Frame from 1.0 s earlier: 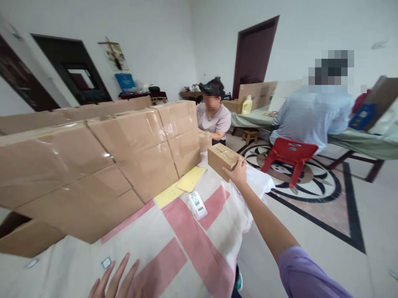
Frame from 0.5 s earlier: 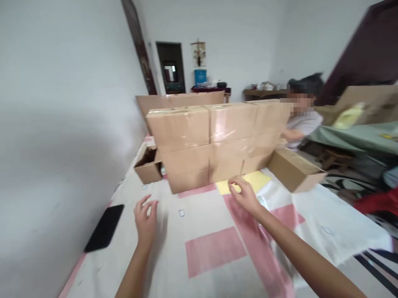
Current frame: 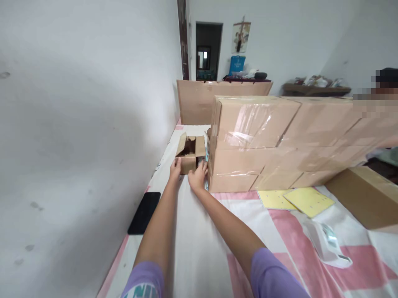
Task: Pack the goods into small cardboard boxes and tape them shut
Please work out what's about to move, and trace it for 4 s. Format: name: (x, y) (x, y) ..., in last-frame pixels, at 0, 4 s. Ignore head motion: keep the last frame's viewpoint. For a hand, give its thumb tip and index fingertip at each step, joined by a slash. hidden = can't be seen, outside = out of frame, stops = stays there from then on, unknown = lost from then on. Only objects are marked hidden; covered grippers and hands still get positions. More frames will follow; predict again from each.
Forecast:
small cardboard box with shiny taped flaps: (190, 155) (252, 215)
right hand: (193, 170)/(202, 160) (264, 257)/(262, 248)

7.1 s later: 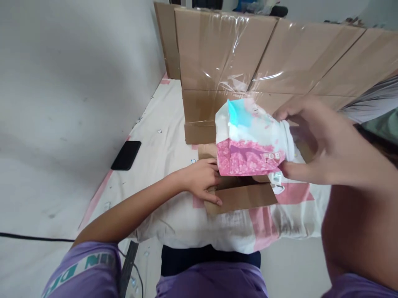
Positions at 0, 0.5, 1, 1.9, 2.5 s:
small cardboard box with shiny taped flaps: (238, 189) (224, 187) (221, 190) (215, 178) (216, 179)
pink, white and blue printed pack: (250, 139) (244, 142) (234, 152) (210, 173) (211, 179)
left hand: (223, 207)/(213, 187) (203, 199)/(198, 185) (198, 191)/(192, 185) (191, 189)/(189, 185) (191, 189)/(189, 186)
right hand: (276, 162)/(278, 126) (245, 178)/(259, 141) (227, 173)/(235, 145) (226, 180)/(217, 167) (226, 183)/(217, 170)

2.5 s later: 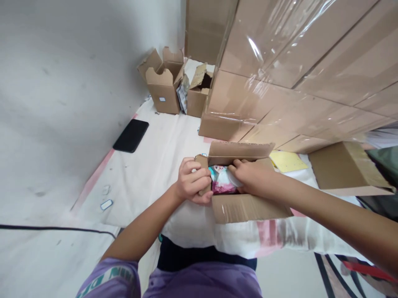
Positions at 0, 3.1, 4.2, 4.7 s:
small cardboard box with shiny taped flaps: (244, 185) hidden (263, 174) (256, 173)
pink, white and blue printed pack: (225, 180) (226, 178) (265, 185) hidden
right hand: (240, 187)/(232, 172) (235, 184)/(240, 178) (299, 191)/(287, 180) (276, 188)/(277, 177)

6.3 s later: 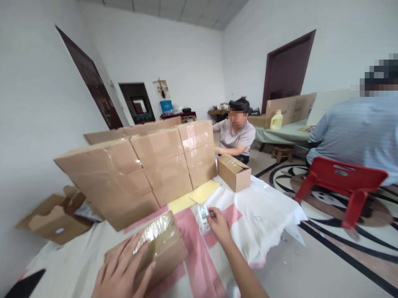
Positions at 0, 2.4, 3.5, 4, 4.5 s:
left hand: (154, 266)/(154, 245) (209, 224)/(206, 233) (210, 224)/(207, 235) (211, 228)/(210, 232) (212, 235)/(208, 246)
right hand: (209, 216)/(207, 211) (207, 206)/(202, 207) (208, 206)/(202, 207) stops

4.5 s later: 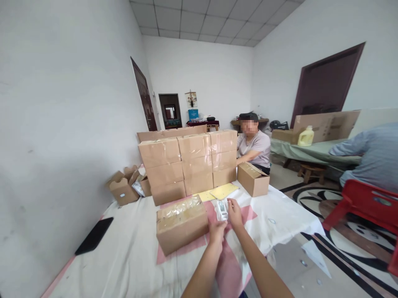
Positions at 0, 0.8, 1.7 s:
left hand: (230, 222)/(226, 230) (194, 225)/(196, 216) (173, 226)/(168, 214)
right hand: (230, 201)/(226, 202) (197, 223)/(194, 222) (180, 205)/(184, 210)

